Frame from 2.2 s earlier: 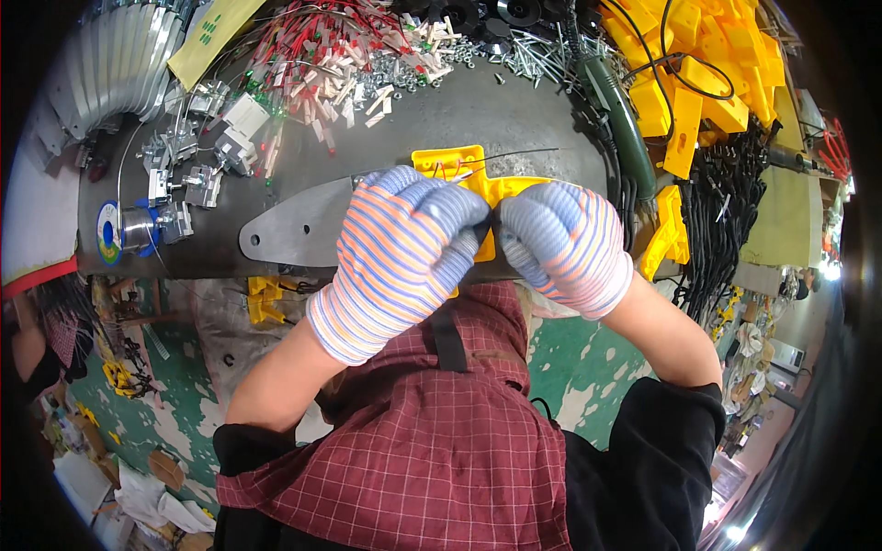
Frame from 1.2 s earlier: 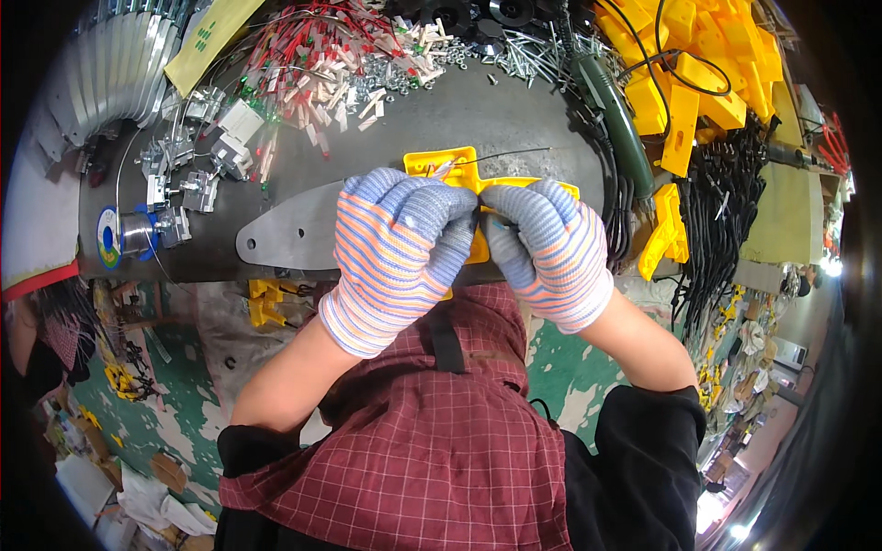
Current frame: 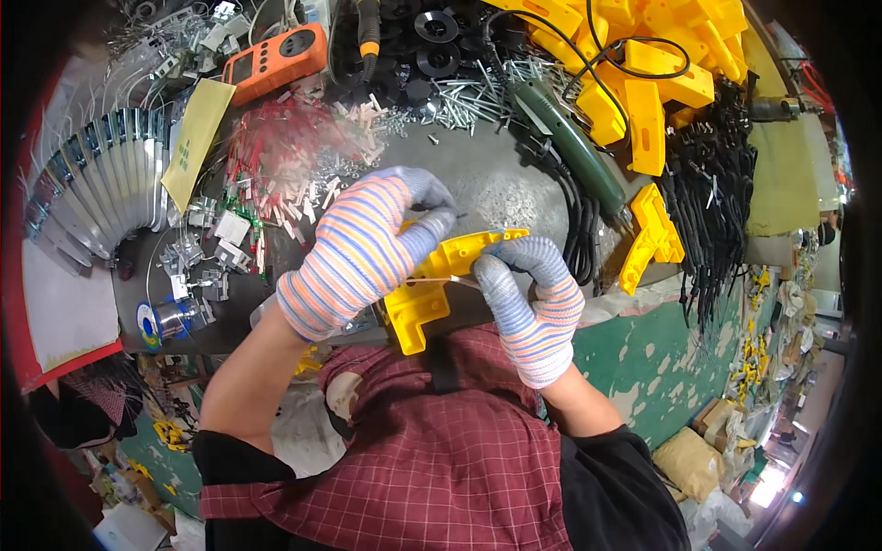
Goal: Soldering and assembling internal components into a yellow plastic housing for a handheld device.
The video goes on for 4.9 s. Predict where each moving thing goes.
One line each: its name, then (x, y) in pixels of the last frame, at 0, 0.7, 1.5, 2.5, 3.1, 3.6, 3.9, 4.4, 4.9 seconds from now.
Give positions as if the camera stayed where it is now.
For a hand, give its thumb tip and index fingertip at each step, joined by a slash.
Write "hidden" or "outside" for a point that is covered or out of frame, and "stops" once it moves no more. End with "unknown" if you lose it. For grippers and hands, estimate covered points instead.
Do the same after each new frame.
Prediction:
yellow plastic housing with metal soleplate: (425, 284) (396, 297) stops
black power cord: (478, 285) (436, 262) (467, 290) (463, 306) (474, 315) (466, 315) (466, 312) (439, 289) (448, 297)
left hand: (442, 223)/(439, 209) (417, 207)/(421, 197) (437, 210)/(434, 203) (446, 230)/(453, 227) (448, 233)/(438, 221) (447, 236)/(442, 223) (443, 238)/(437, 220) (432, 217)/(429, 212) (435, 224)/(430, 208)
right hand: (480, 270)/(489, 258) (438, 234)/(445, 225) (451, 182)/(459, 183) (477, 225)/(467, 202) (478, 215)/(486, 222) (483, 225)/(468, 207) (477, 199)/(495, 228) (441, 265)/(445, 256) (428, 274)/(432, 265)

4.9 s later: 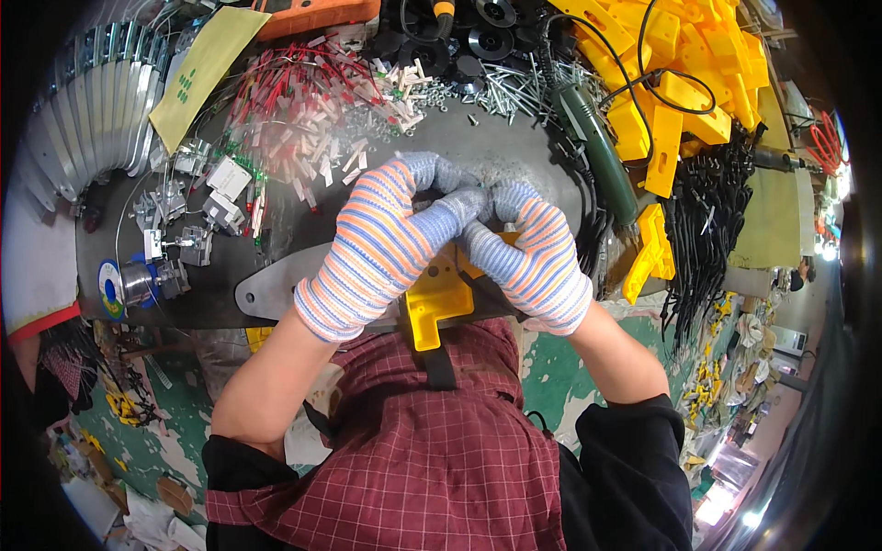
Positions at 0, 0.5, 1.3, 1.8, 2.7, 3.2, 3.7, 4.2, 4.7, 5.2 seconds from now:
black power cord: (477, 288) (491, 304) (485, 295) (484, 296) (491, 300) (495, 305) (498, 310) (496, 311) (495, 308) (490, 315)
left hand: (475, 207)/(465, 191) (477, 207)/(480, 197) (464, 202)/(462, 188) (465, 203)/(461, 191) (475, 203)/(473, 192) (473, 216)/(469, 201) (481, 218)/(471, 206) (478, 222)/(470, 210) (478, 223)/(471, 206) (492, 240)/(484, 221)
right hand: (458, 261)/(462, 251) (511, 204)/(502, 170) (468, 224)/(462, 214) (466, 227)/(463, 221) (503, 215)/(505, 194) (517, 214)/(507, 190) (518, 218)/(516, 185) (536, 196)/(536, 201) (528, 224)/(529, 214) (518, 228)/(518, 215)

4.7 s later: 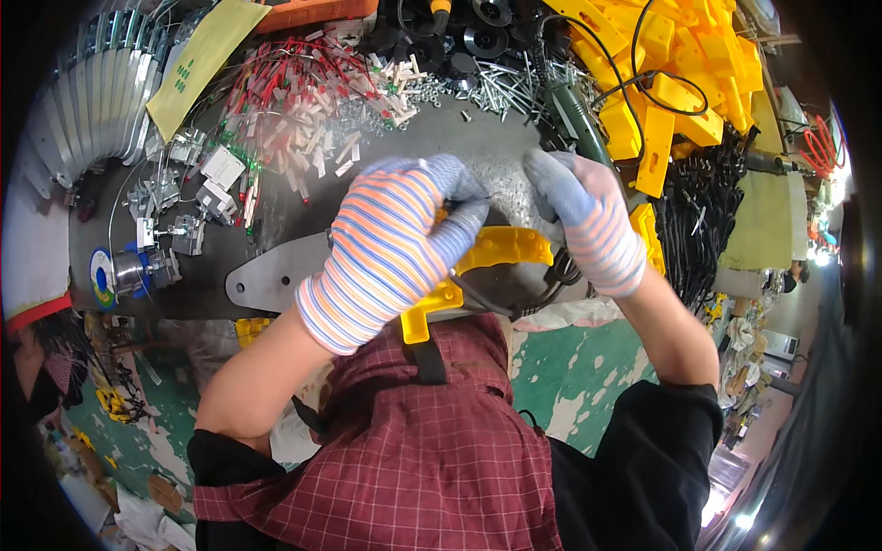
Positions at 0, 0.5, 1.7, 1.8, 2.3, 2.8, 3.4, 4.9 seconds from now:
black power cord: (485, 303) (480, 311) (479, 318) (486, 321) stops
left hand: (470, 218)/(463, 201) (483, 235)/(475, 217) (493, 251)/(487, 237) (495, 252)/(490, 238) (485, 233)/(480, 222) stops
right hand: (519, 220)/(520, 210) (509, 224)/(509, 212) (369, 170)/(356, 155) (370, 166)/(361, 149) (536, 230)/(535, 213) (526, 227)/(526, 207) (528, 226)/(524, 202) (530, 228)/(528, 215)

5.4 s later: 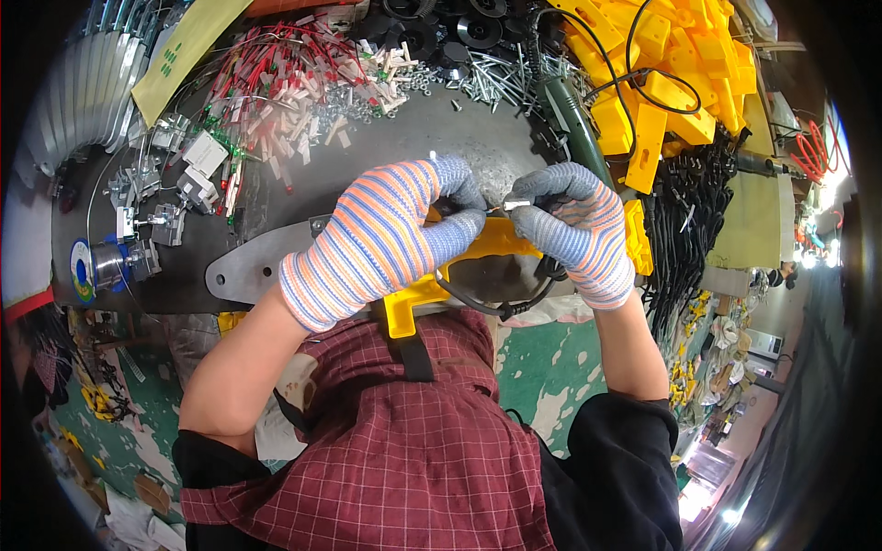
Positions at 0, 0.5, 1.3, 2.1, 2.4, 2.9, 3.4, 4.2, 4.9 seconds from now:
black power cord: (475, 304) (475, 305) (476, 309) (477, 311) (480, 308) (476, 306) (476, 303) (488, 280) (502, 236)
small white insulating sleeve: (517, 204) (507, 210) (490, 222) (471, 225) (470, 216) hidden hidden hidden hidden
left hand: (470, 222)/(463, 212) (470, 226)/(464, 209) (473, 237)/(452, 210) (452, 250)/(441, 219) (467, 236)/(455, 206) (461, 224)/(451, 214) (455, 227)/(446, 220) (419, 217)/(416, 208) (423, 195)/(420, 184)
right hand: (520, 217)/(519, 193) (509, 221)/(502, 200) (494, 231)/(489, 221) (496, 227)/(489, 201) (480, 229)/(489, 213) (510, 221)/(507, 190) (537, 256)/(547, 242) (503, 300)/(509, 279) (499, 265)/(517, 238)

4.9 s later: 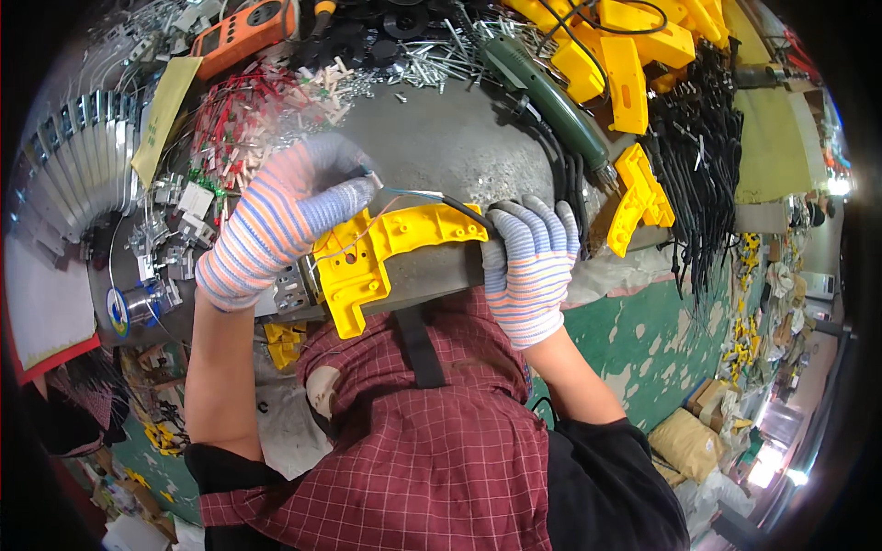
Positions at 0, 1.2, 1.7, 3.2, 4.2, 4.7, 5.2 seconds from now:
yellow plastic housing with metal soleplate: (353, 256) (350, 301) (302, 261) (338, 285) (319, 260) (334, 274) (313, 259)
black power cord: (471, 214) (508, 286) (448, 213) hidden hidden hidden (433, 228)
left hand: (368, 191)/(370, 181) (352, 347)/(328, 259) (297, 307)/(268, 240) (316, 271)/(302, 245) (287, 247)/(280, 228) (297, 258)/(285, 244) (278, 287)/(259, 267)
right hand: (488, 245)/(497, 212) (513, 294)/(522, 271) (470, 237)/(468, 214) (305, 266)/(303, 258) (290, 214)/(267, 195) (300, 243)/(282, 237) (358, 391)/(366, 373)

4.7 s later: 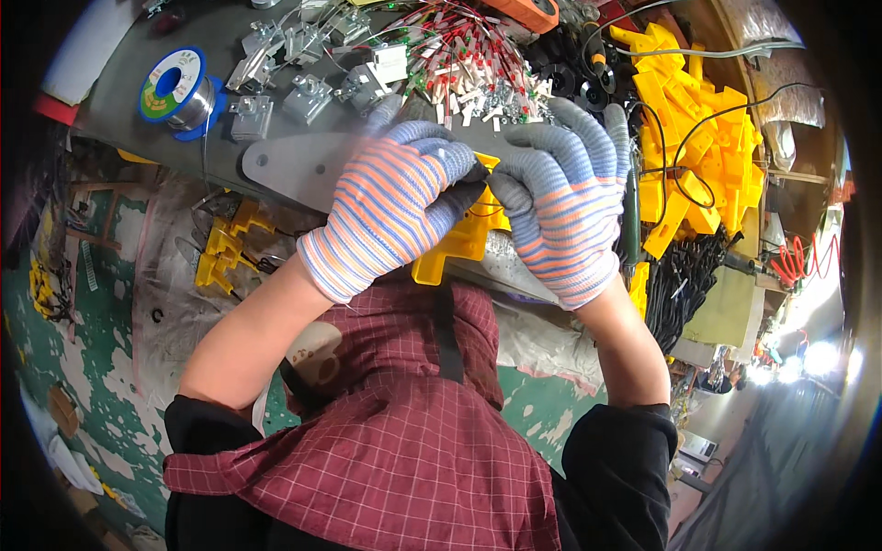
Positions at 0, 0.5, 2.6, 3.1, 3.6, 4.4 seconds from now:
yellow plastic housing with metal soleplate: (471, 225) (454, 200) stops
soldering iron with black and orange handle: (597, 51) (597, 51) (597, 51) (597, 51) (597, 51) (698, 174)
strand of solder wire: (205, 154) (205, 154) hidden hidden hidden (432, 233)
left hand: (470, 191)/(465, 172) (440, 202)/(450, 173) unknown
right hand: (501, 184)/(509, 170) (401, 345)/(409, 330) (588, 67)/(596, 33) (150, 171)/(120, 155) (239, 146)/(251, 121) (730, 182)/(727, 177)

